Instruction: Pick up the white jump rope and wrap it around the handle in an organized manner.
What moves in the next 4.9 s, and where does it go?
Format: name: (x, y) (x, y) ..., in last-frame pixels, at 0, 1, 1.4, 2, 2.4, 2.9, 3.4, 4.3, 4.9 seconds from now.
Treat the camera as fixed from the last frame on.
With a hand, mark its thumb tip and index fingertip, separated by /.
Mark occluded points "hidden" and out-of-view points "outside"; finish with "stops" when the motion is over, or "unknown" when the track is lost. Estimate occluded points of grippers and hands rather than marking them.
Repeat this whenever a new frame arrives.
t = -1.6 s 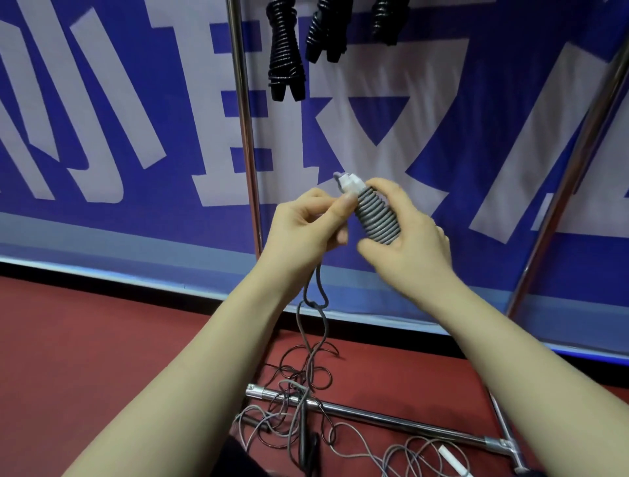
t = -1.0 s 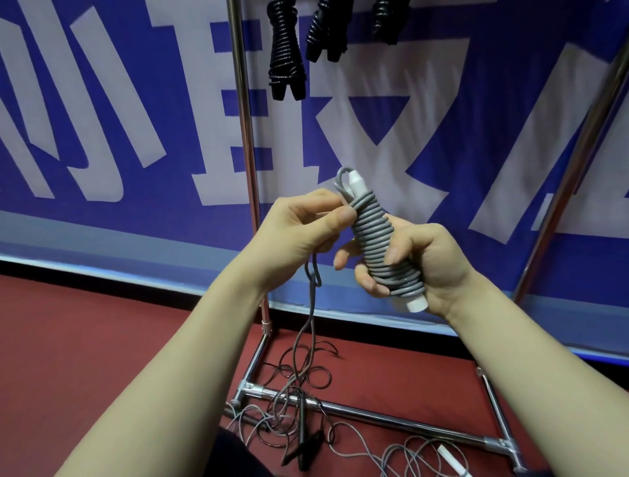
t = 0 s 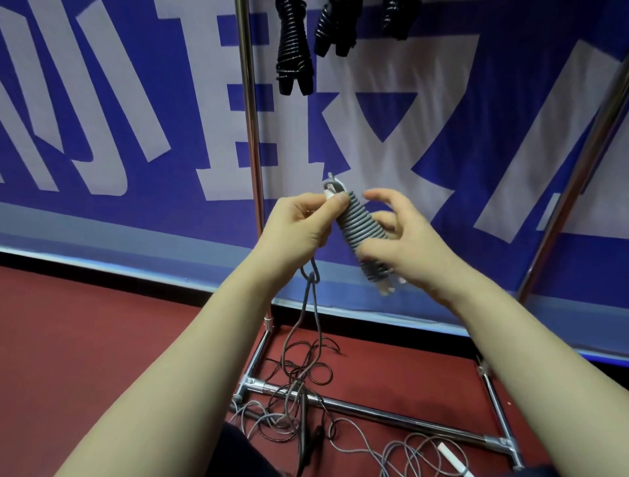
white-handled jump rope with coiled gray cord: (362, 234) (384, 237) (403, 245) (412, 260) (437, 298) (461, 322) (429, 289) (394, 288) (413, 331)
gray jump rope with dark brown handles: (301, 379) (308, 375) (331, 384) (330, 393) (342, 367) (385, 388) (368, 375) (348, 384) (351, 351)
left hand: (344, 194)/(346, 222) (363, 220)/(370, 215) (356, 232)/(357, 219) (368, 285)/(348, 302) (270, 184)/(285, 187) (265, 218)/(272, 239) (246, 236)/(253, 251) (363, 286)/(359, 302) (342, 200)/(358, 207)
right hand: (353, 246)/(358, 193) (345, 198)/(344, 224) (373, 205)/(386, 233) (383, 225)/(398, 255) (424, 300)/(442, 308) (438, 305)/(452, 321) (405, 257)/(413, 280) (367, 260)/(373, 275) (389, 308)/(395, 330)

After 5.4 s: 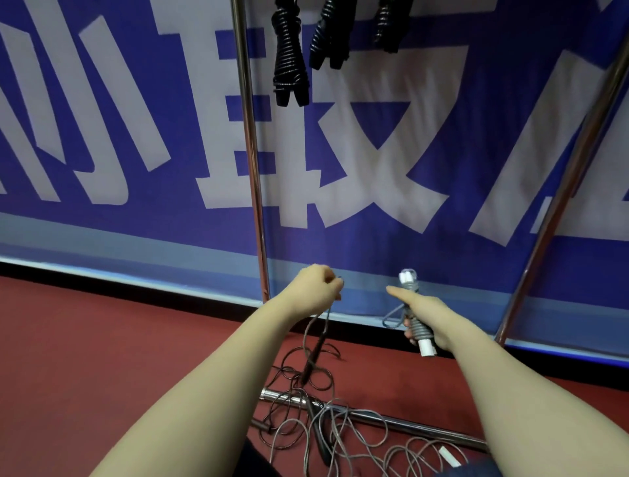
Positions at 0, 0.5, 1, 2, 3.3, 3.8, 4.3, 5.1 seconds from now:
white-handled jump rope with coiled gray cord: (418, 315) (379, 291) (388, 280) (408, 264) (407, 273) (378, 266) (352, 260) (377, 270)
gray jump rope with dark brown handles: (310, 379) (283, 443) stops
left hand: (338, 278)/(331, 294) (376, 286)/(360, 269) (368, 238)/(359, 270) (359, 256)/(372, 244) (380, 217)/(396, 225) unknown
right hand: (384, 291)/(402, 309) (345, 246)/(347, 279) (365, 241)/(369, 278) (391, 286)/(398, 270) (407, 288)/(384, 283) unknown

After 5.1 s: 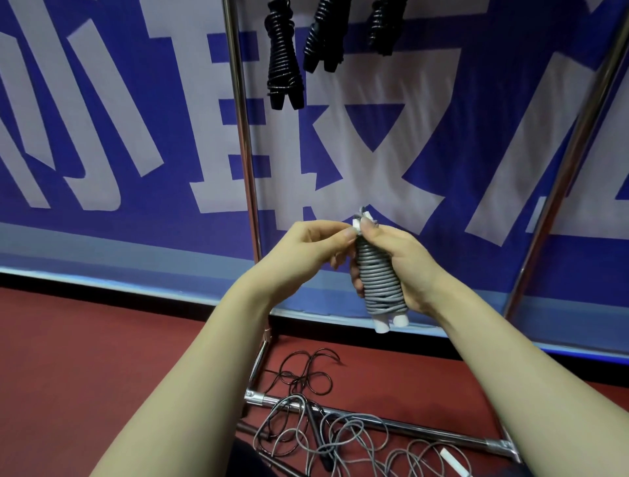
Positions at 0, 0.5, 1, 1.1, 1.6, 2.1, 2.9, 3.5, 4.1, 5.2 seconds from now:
white-handled jump rope with coiled gray cord: (377, 273) (376, 269) (356, 264) (353, 266) (339, 272) (342, 271) (332, 253) (336, 266) (340, 275) (327, 276)
left hand: (352, 230)/(363, 241) (374, 229)/(386, 210) (360, 215)/(378, 216) (357, 214)/(376, 223) (347, 225)/(366, 233) (354, 222)/(372, 222) (336, 203)/(358, 209) (349, 223)/(354, 215) (355, 233)/(357, 229) (348, 231)/(352, 230)
right hand: (353, 218)/(349, 248) (372, 202)/(350, 227) (370, 205)/(372, 180) (364, 210)/(360, 186) (352, 225)/(338, 208) (363, 209)/(349, 208) (364, 197)/(363, 190) (367, 221)/(359, 215) (370, 225)/(366, 228) (357, 227)/(350, 220)

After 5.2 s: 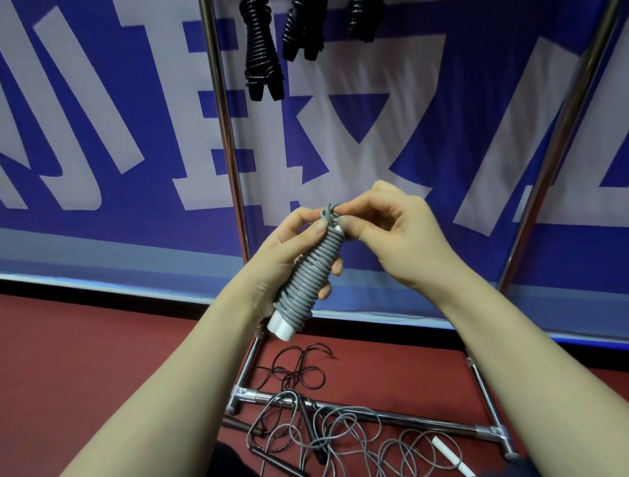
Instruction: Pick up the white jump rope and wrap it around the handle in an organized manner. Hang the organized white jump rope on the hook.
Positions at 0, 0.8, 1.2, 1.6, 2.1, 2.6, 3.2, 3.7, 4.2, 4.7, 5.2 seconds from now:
white-handled jump rope with coiled gray cord: (310, 273) (298, 275) (306, 282) (314, 302) (309, 311) (330, 303) (356, 286) (364, 255) (411, 85) outside outside
left hand: (330, 226)/(334, 225) (325, 230)/(328, 224) (330, 241)/(338, 242) (351, 279)/(344, 251) (346, 266)/(355, 267) (349, 273)/(360, 256) (355, 247)/(359, 250) (354, 198)/(364, 204) outside/(402, 1) outside outside
right hand: (339, 222)/(332, 215) (330, 223)/(339, 231) (334, 227)/(353, 234) (341, 238)/(334, 255) (339, 266)/(347, 267) (345, 245)/(352, 251) (357, 233)/(356, 235) (368, 204)/(364, 208) outside outside outside

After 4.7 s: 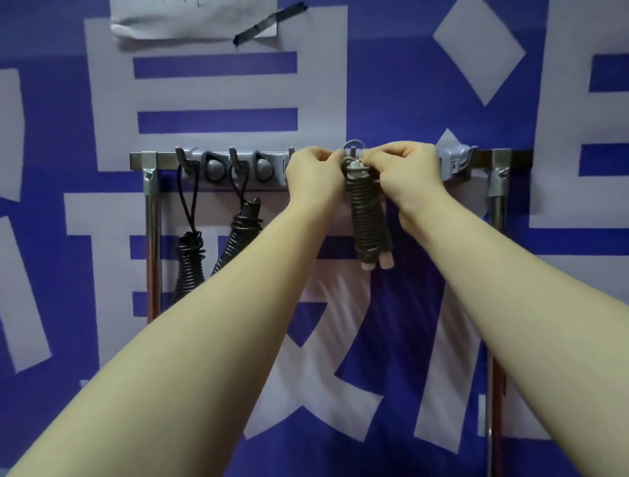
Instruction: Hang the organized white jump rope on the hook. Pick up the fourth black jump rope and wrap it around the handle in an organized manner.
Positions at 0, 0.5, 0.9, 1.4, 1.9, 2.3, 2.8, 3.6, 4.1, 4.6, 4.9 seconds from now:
white-handled jump rope with coiled gray cord: (368, 213) (355, 226) (360, 230) stops
left hand: (342, 153)/(349, 166) (337, 177)/(344, 188) (328, 346)/(326, 317) outside outside outside outside outside outside outside outside
right hand: (359, 157)/(357, 164) (356, 177)/(350, 184) (357, 313)/(368, 291) outside outside outside outside outside outside outside outside

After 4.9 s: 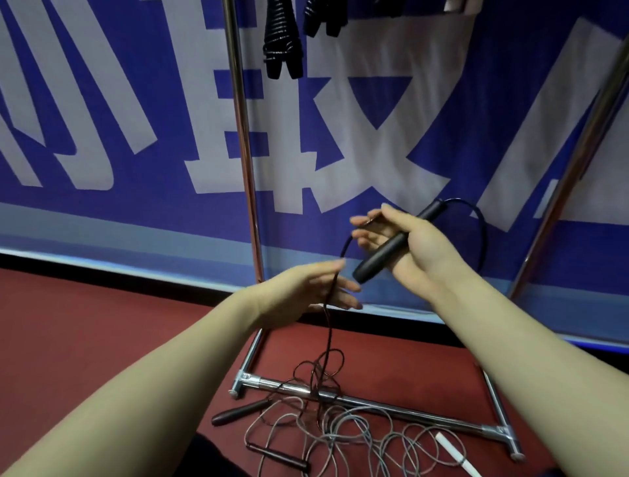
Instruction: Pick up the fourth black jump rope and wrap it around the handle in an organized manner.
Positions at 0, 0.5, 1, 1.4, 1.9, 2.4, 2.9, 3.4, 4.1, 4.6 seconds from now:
black jump rope: (378, 258) (372, 309) (361, 287) (376, 270) (376, 306) (341, 290) (380, 258) (347, 308) (356, 292) (364, 311)
left hand: (349, 270)/(358, 296) (289, 289)/(292, 297) (319, 249)/(325, 246) (364, 288)/(344, 292) (298, 287)/(298, 299) (327, 251)/(318, 249) (306, 374)/(305, 382) (320, 266)/(322, 266) (301, 281)/(303, 274) (296, 279)/(305, 275)
right hand: (378, 205)/(370, 215) (378, 291)/(384, 315) (341, 245)/(334, 263) (376, 220)/(365, 233) (397, 289)/(400, 316) (328, 253)/(328, 273) (437, 179)/(428, 190) (358, 244)/(346, 250) (361, 234)/(359, 246) (380, 240)/(378, 253)

